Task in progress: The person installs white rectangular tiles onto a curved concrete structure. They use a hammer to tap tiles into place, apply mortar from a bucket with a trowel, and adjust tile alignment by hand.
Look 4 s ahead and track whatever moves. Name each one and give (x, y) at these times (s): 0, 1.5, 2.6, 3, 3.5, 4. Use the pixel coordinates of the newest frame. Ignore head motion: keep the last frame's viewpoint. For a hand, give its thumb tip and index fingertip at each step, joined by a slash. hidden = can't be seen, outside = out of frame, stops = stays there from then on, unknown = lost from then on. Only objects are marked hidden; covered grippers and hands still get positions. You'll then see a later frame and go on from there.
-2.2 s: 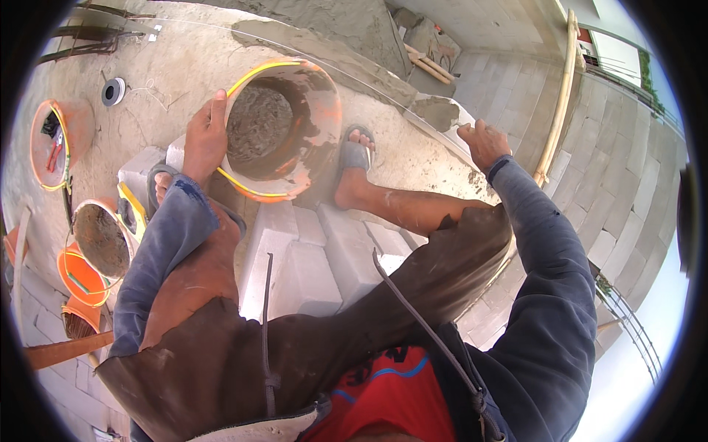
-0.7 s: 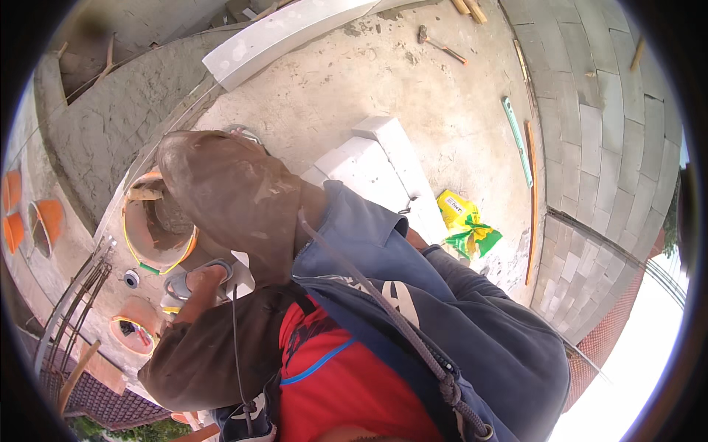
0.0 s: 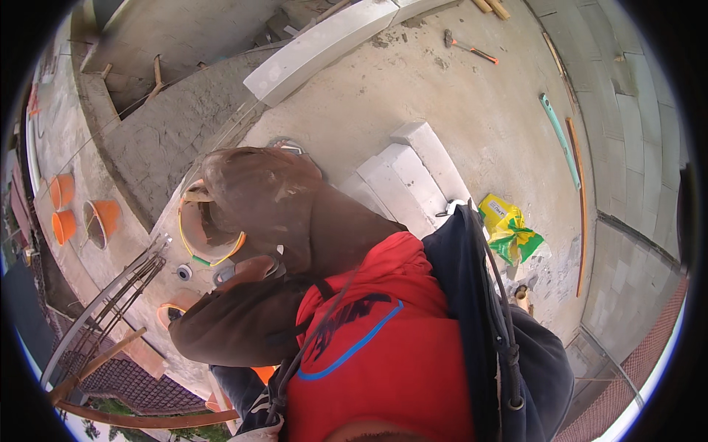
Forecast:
long white rectangular block: (407, 190) (407, 190) (405, 171) (413, 171) (406, 137) (267, 96)
left hand: (215, 306)/(211, 302) (195, 302)/(187, 293) (180, 275)/(173, 267) (182, 263)/(172, 249) (190, 259)/(180, 243) (213, 151)/(183, 97)
right hand: (350, 224)/(352, 206) (314, 219)/(312, 190) (412, 220)/(433, 198) (433, 210)/(446, 167) (434, 160)/(406, 111) (337, 100)/(272, 67)

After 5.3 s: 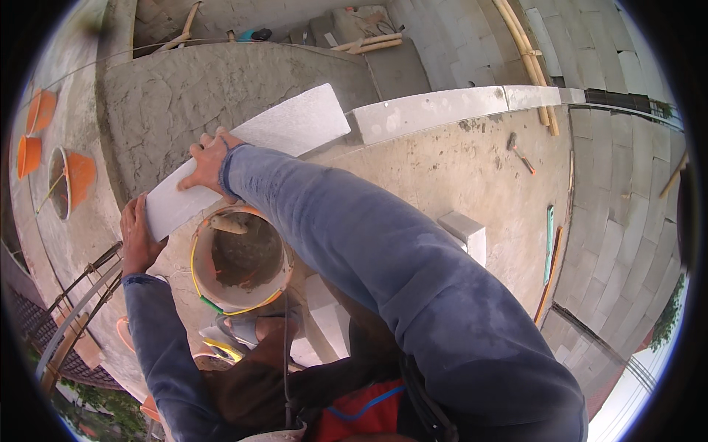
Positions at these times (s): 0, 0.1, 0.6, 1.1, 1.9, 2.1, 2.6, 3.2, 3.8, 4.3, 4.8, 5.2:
long white rectangular block: (249, 152) (251, 152) (274, 147) (277, 148) (257, 186) (234, 196) (232, 195) (270, 163) (261, 165) (248, 168) (249, 157) (259, 156)
left hand: (158, 239)/(142, 193) (160, 235)/(145, 190) (168, 224)/(159, 174) (175, 221)/(168, 174) (198, 214)/(185, 169) (200, 215)/(186, 173) (204, 214)/(188, 171) (196, 222)/(190, 173) (194, 221)/(189, 175) (169, 218)/(163, 220) (160, 204)/(162, 212) (161, 207)/(161, 212)
right hand: (231, 196)/(183, 189) (234, 194)/(186, 186) (227, 179)/(203, 173) (227, 179)/(209, 165) (274, 177)/(228, 163) (273, 180)/(228, 167) (274, 179)/(229, 165) (368, 150)/(344, 113) (361, 141)/(340, 108) (367, 142)/(346, 107) stops

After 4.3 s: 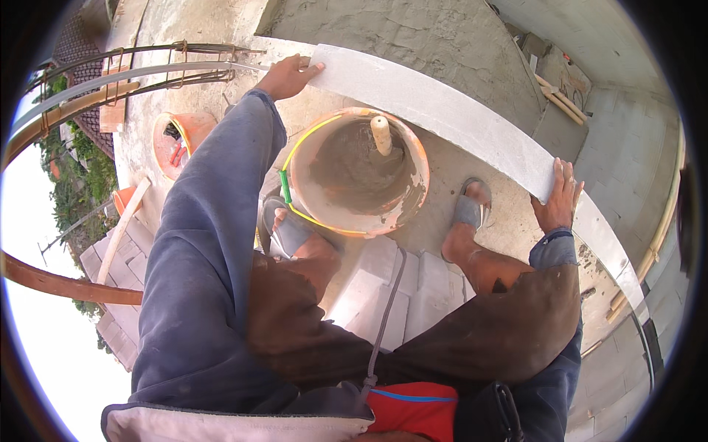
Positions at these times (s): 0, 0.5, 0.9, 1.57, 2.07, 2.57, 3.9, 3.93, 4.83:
orange mortar bucket with yellow handle: (356, 172) (356, 172) (356, 172) (356, 172) (381, 188) (384, 223) (397, 225) stops
long white rectangular block: (442, 108) (454, 101) (462, 109) (444, 109) (462, 112) stops
hammer with orange and grey handle: (584, 308) (584, 308) (584, 308) (584, 308) (584, 308) (584, 308) (581, 300) (578, 298) (582, 256)
left hand: (320, 69)/(307, 64) (324, 49)/(315, 57) (324, 52)/(314, 56) (321, 61)/(303, 46) (320, 180)/(328, 149) (337, 191)/(360, 165) (486, 184)/(528, 151) (488, 185)/(530, 152) (494, 125)/(477, 86)
right hand: (538, 195)/(557, 159) (538, 190)/(560, 156) (538, 190)/(560, 157) (535, 193)/(559, 158) (506, 212)/(512, 204) (505, 263)/(509, 260) (576, 288)/(577, 289) (573, 286)/(575, 287) (560, 267)/(561, 263)

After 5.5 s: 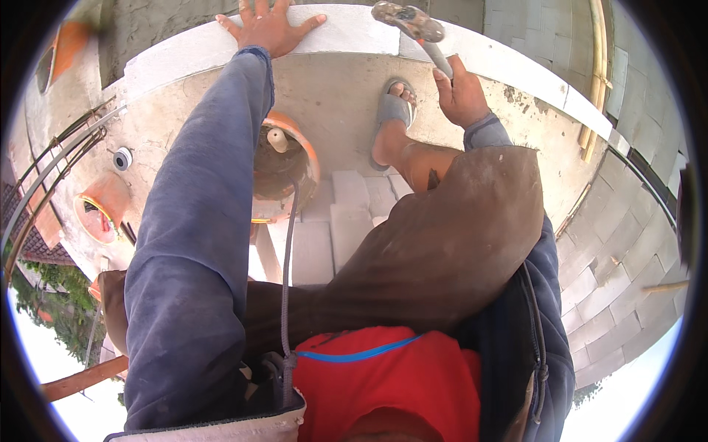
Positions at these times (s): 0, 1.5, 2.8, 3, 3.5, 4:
hammer with orange and grey handle: (429, 46) (428, 51) (195, 79) (180, 75) (155, 86) (137, 98)
left hand: (311, 28)/(278, 4) (317, 23)/(282, 2) (182, 69)/(202, 24) (179, 70)/(197, 26) (152, 63)/(127, 55) (145, 69)/(145, 74)
right hand: (426, 68)/(434, 65) (424, 74)/(433, 71) (300, 62)/(319, 58) (285, 67)/(303, 61) (267, 64)/(288, 61) (236, 69)/(254, 60)

